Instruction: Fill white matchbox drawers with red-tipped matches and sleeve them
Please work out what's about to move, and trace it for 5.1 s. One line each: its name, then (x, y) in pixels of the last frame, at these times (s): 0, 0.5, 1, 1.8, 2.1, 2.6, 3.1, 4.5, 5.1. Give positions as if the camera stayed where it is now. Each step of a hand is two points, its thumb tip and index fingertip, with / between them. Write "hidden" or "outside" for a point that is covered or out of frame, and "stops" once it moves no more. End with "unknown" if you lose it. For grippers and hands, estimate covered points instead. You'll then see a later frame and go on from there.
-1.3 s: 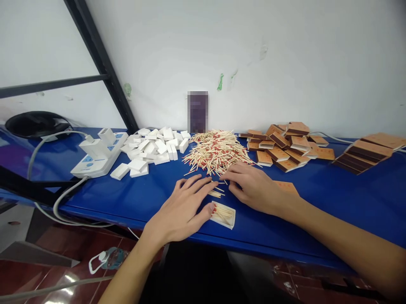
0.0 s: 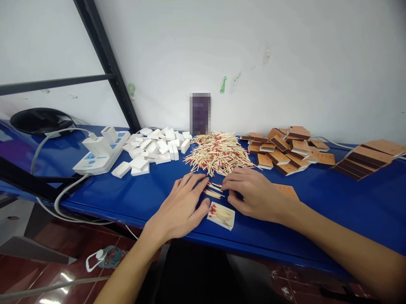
white matchbox drawer: (221, 215) (221, 215) (221, 215) (221, 215) (221, 215) (221, 215) (222, 217) (216, 202) (219, 201)
small bunch of red-tipped matches: (214, 191) (214, 190) (214, 191) (214, 191) (214, 190) (212, 188) (218, 187) (213, 201) (219, 198)
left hand: (208, 198)/(212, 181) (205, 197)/(211, 183) (207, 198)/(212, 185) (205, 196)/(211, 182) (199, 194)/(197, 203) (205, 199)/(200, 207) (211, 208)/(210, 206) (215, 209)/(208, 199) (215, 209)/(213, 201)
right hand: (230, 190)/(224, 195) (230, 190)/(215, 188) (229, 190)/(216, 187) (223, 189)/(210, 181) (211, 194)/(218, 186) (218, 194)/(219, 191) (225, 193)/(225, 190) (221, 204)/(222, 203) (225, 199)/(227, 203)

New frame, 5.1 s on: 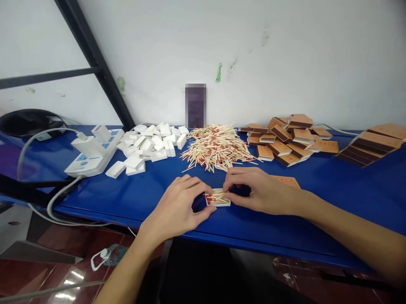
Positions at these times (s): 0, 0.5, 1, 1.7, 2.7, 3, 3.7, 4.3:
right hand: (225, 195)/(227, 199) (222, 195)/(226, 201) (222, 197)/(223, 200) (227, 188)/(224, 192) (226, 202)/(216, 203) (233, 176)/(231, 180) (234, 173)/(233, 173) (233, 181)/(225, 182)

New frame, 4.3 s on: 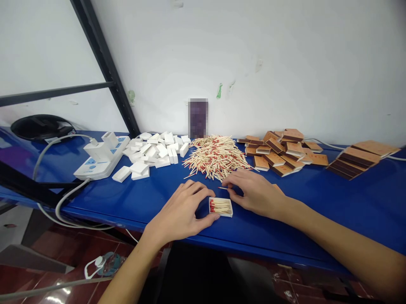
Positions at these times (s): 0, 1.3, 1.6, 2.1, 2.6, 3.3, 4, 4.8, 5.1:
small bunch of red-tipped matches: (224, 187) (221, 190) (217, 191) (216, 193) (215, 191) (215, 191) (217, 193) (216, 188) (215, 188)
left hand: (218, 215)/(215, 202) (219, 217)/(217, 199) (219, 221)/(216, 205) (221, 228)/(220, 199) (224, 238)/(224, 197) (223, 233)/(221, 198) (222, 226)/(220, 196) (221, 219)/(218, 189) (218, 216)/(214, 189)
right hand: (231, 188)/(224, 189) (229, 187)/(228, 187) (223, 188)/(223, 190) (223, 193)/(217, 195) (226, 191)/(213, 191) (223, 192)/(216, 195) (223, 193)/(216, 195) (220, 189)/(214, 191) (227, 186)/(219, 187)

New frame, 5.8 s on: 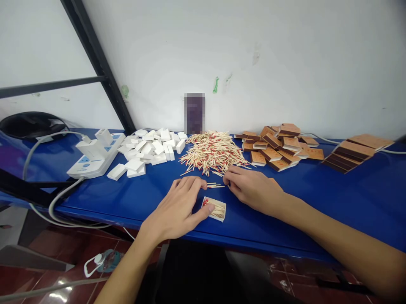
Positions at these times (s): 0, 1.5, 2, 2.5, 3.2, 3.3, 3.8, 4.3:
left hand: (212, 204)/(208, 194) (192, 192)/(197, 189) (195, 196)/(204, 183) (200, 195)/(202, 181) (197, 194)/(208, 187) stops
right hand: (232, 182)/(227, 186) (224, 185)/(222, 188) (233, 183)/(225, 183) (223, 185)/(222, 185) (228, 177)/(221, 178) (227, 176)/(222, 175) (220, 178)/(221, 182) (221, 181)/(215, 181)

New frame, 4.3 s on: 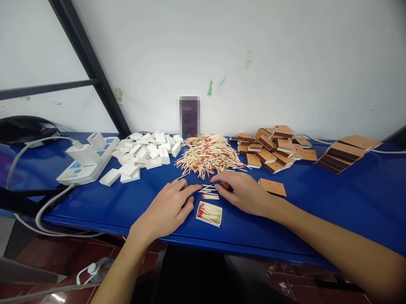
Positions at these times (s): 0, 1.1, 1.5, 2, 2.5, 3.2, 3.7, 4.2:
right hand: (217, 185)/(211, 184) (220, 184)/(225, 189) (227, 184)/(217, 189) (212, 185)/(213, 186) (218, 179)/(208, 177) (216, 181)/(207, 183) (213, 184)/(209, 185) (211, 183)/(212, 184)

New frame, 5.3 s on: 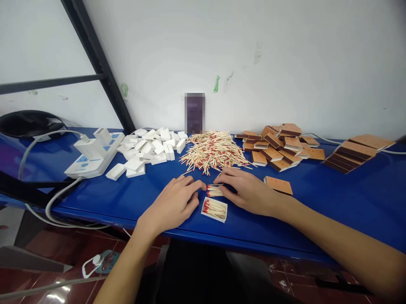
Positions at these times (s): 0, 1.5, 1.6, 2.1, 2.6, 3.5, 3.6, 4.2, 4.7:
left hand: (197, 193)/(205, 193) (197, 194)/(205, 192) (197, 194)/(204, 192) (198, 192)/(204, 192) (213, 218)/(209, 197) (211, 221)/(216, 202) (210, 220)/(215, 202) (209, 219)/(214, 202) (210, 217)/(210, 204)
right hand: (221, 186)/(213, 186) (230, 200)/(232, 193) (230, 201)/(231, 195) (227, 198)/(224, 195) (227, 192)/(227, 192) (222, 190)/(218, 190) (222, 190)/(218, 190) (225, 193)/(222, 193) (225, 192)/(225, 192)

